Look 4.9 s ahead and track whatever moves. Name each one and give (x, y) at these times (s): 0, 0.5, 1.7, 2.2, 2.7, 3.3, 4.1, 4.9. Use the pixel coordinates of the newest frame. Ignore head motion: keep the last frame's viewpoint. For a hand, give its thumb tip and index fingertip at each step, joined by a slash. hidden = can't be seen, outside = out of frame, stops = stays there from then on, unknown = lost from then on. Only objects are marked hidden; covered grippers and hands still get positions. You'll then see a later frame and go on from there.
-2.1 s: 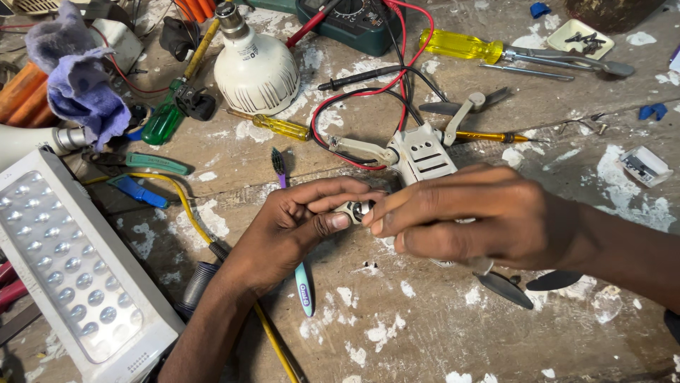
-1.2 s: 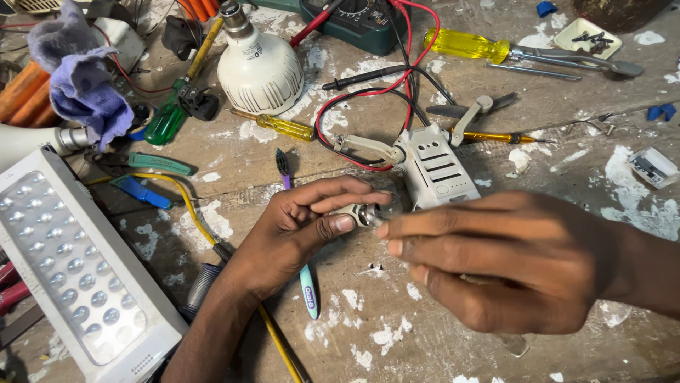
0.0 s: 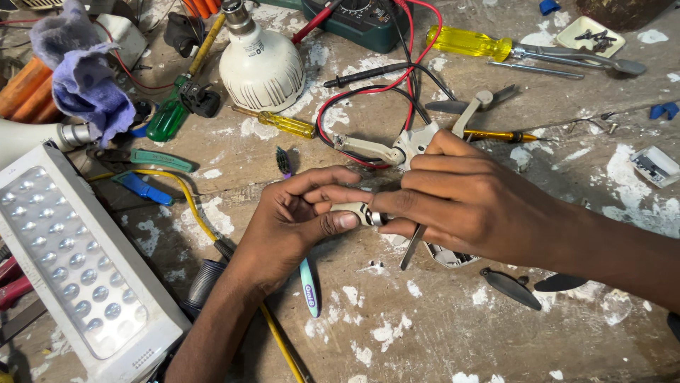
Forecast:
light grey folding drone: (430, 181) (428, 183) (427, 177) (430, 194) (437, 208) (432, 209) (428, 206) (427, 202)
metal tweezers: (419, 234) (419, 219) (423, 242) (428, 218) (454, 187) (456, 149) (431, 177) (427, 203)
left hand: (353, 222)/(357, 178) (350, 220)/(355, 187) (341, 214)/(327, 212) (350, 216)/(332, 205) (347, 210)/(328, 200) (341, 199)/(336, 171) (346, 217)/(346, 176) (344, 215)/(339, 174)
right hand: (393, 238)/(371, 202) (388, 240)/(379, 202) (383, 234)/(380, 208) (393, 230)/(391, 200) (420, 183)/(402, 176) (426, 170)/(404, 160) (411, 191)/(391, 188) (398, 215)/(390, 203)

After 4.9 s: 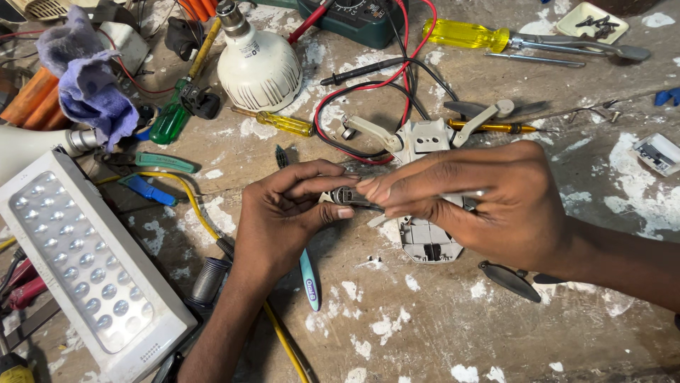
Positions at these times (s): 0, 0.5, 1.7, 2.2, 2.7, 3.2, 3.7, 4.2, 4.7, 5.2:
light grey folding drone: (429, 197) (431, 201) (431, 192) (432, 195) (436, 194) (436, 193) (433, 189) (439, 147) (443, 141) (435, 178)
metal tweezers: (425, 198) (423, 183) (432, 195) (399, 212) (402, 207) (401, 205) (389, 218) (377, 207) (368, 205) (389, 162)
left hand: (346, 211)/(340, 171) (347, 211)/(341, 172) (352, 207)/(341, 160) (357, 213)/(342, 155) (365, 217)/(351, 159) (366, 212)/(357, 174) (354, 204)/(347, 181) (349, 192)/(342, 172) (345, 187)/(335, 156) (343, 194)/(342, 166)
right hand: (397, 210)/(388, 198) (398, 196)/(390, 184) (405, 195)/(393, 187) (395, 217)/(367, 174) (387, 212)/(367, 182) (384, 204)/(371, 174) (377, 214)/(358, 173) (387, 181)/(356, 157) (384, 175)/(349, 153) (378, 178)/(354, 157)

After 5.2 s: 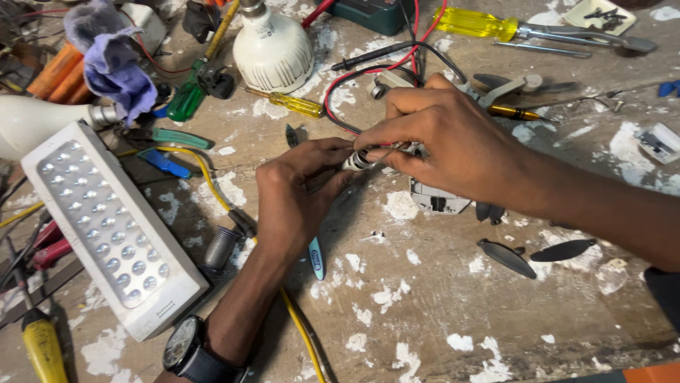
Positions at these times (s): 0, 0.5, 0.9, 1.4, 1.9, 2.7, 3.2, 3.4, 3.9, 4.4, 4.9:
metal tweezers: (395, 148) (388, 142) (384, 163) (383, 154) (381, 156) (377, 149) (375, 141) (372, 134) (374, 134) (390, 106) (387, 148)
left hand: (349, 179)/(349, 151) (350, 179)/(347, 154) (346, 180)/(344, 159) (342, 172)/(346, 150) (343, 169)/(346, 144) (349, 157)/(355, 141) (344, 156)/(356, 129) (352, 164)/(354, 128) (348, 162)/(358, 147) (357, 175)/(359, 144) (353, 178)/(352, 132)
right hand: (384, 163)/(361, 142) (378, 172)/(363, 139) (396, 168)/(362, 149) (378, 178)/(365, 143) (382, 178)/(357, 133) (374, 188)/(370, 146) (381, 151)/(367, 131) (379, 146)/(366, 131) (383, 142)/(371, 136) (400, 116)/(374, 107) (384, 176)/(365, 146)

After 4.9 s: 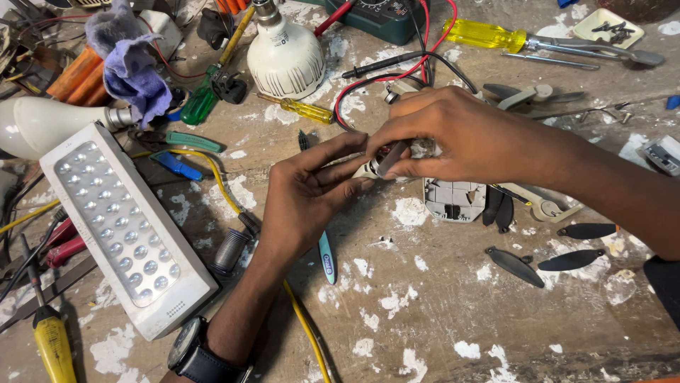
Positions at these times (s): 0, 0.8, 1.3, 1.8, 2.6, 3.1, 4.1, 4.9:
light grey folding drone: (455, 179) (457, 176) (457, 176) (457, 177) (461, 146) (465, 136) (451, 151) (448, 152)
metal tweezers: (394, 155) (387, 173) (391, 171) (381, 166) (372, 170) (381, 171) (394, 158) (394, 172)
left hand: (360, 184)/(360, 139) (359, 184)/(365, 152) (362, 180)/(367, 161) (358, 179)/(363, 150) (367, 190)/(354, 150) (364, 181)/(364, 154) (376, 212)/(373, 157) (366, 178)/(367, 154)
right hand: (391, 182)/(372, 153) (392, 184)/(368, 159) (400, 172)/(380, 156) (385, 185)/(384, 152) (379, 184)/(380, 160) (386, 181)/(384, 158) (391, 177)/(388, 155) (403, 172)/(386, 153)

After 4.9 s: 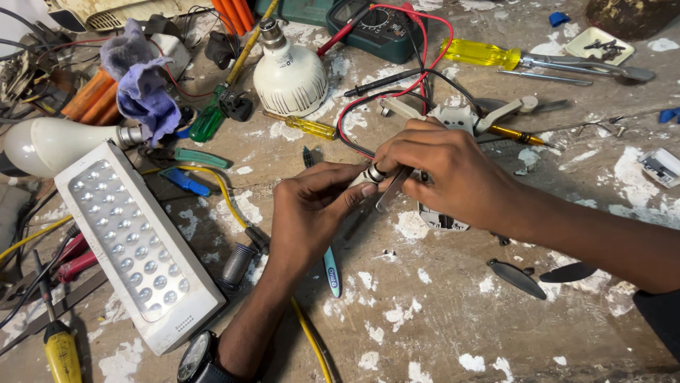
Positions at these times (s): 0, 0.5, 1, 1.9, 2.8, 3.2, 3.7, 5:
light grey folding drone: (448, 165) (448, 172) (449, 162) (443, 159) (442, 159) (446, 162) (458, 177) (456, 167)
metal tweezers: (395, 185) (406, 171) (408, 188) (399, 171) (407, 166) (400, 168) (406, 151) (393, 307)
left hand: (368, 191)/(369, 167) (373, 192)/(371, 168) (360, 193)/(368, 166) (362, 188)/(368, 166) (372, 193)/(367, 159) (375, 219)/(364, 159) (361, 174)/(370, 170) (350, 168)/(363, 184)
right hand: (404, 185)/(387, 166) (409, 180)/(377, 164) (413, 171)/(385, 172) (393, 175)/(379, 146) (387, 185)/(379, 154) (388, 183)/(376, 154) (389, 154)/(376, 145) (421, 327)/(401, 300)

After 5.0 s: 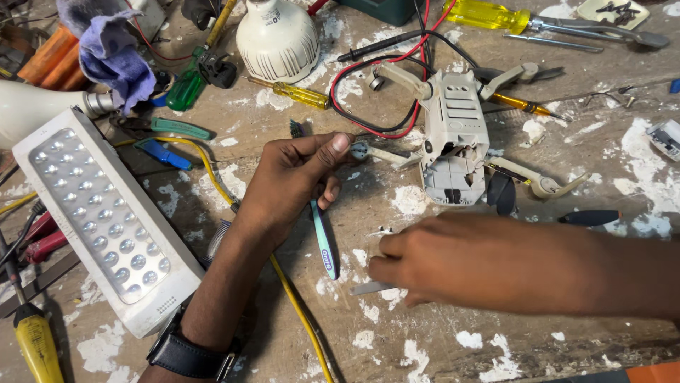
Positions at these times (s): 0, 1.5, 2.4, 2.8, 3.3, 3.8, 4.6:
light grey folding drone: (455, 140) (454, 151) (457, 160) (457, 161) (456, 159) (456, 163) (458, 156)
metal tweezers: (388, 285) (414, 275) stops
left hand: (344, 141)/(357, 159) (346, 149)/(360, 148) (357, 149)/(367, 144) (357, 145)/(368, 144) (355, 145)/(366, 142) (356, 145)/(364, 144) (363, 148)/(362, 141)
right hand: (415, 304)/(395, 278) (398, 155)/(392, 147) (383, 150)/(364, 134) (381, 150)/(365, 138) (377, 150)/(370, 140) (378, 153)/(371, 135) (388, 142)/(375, 133)

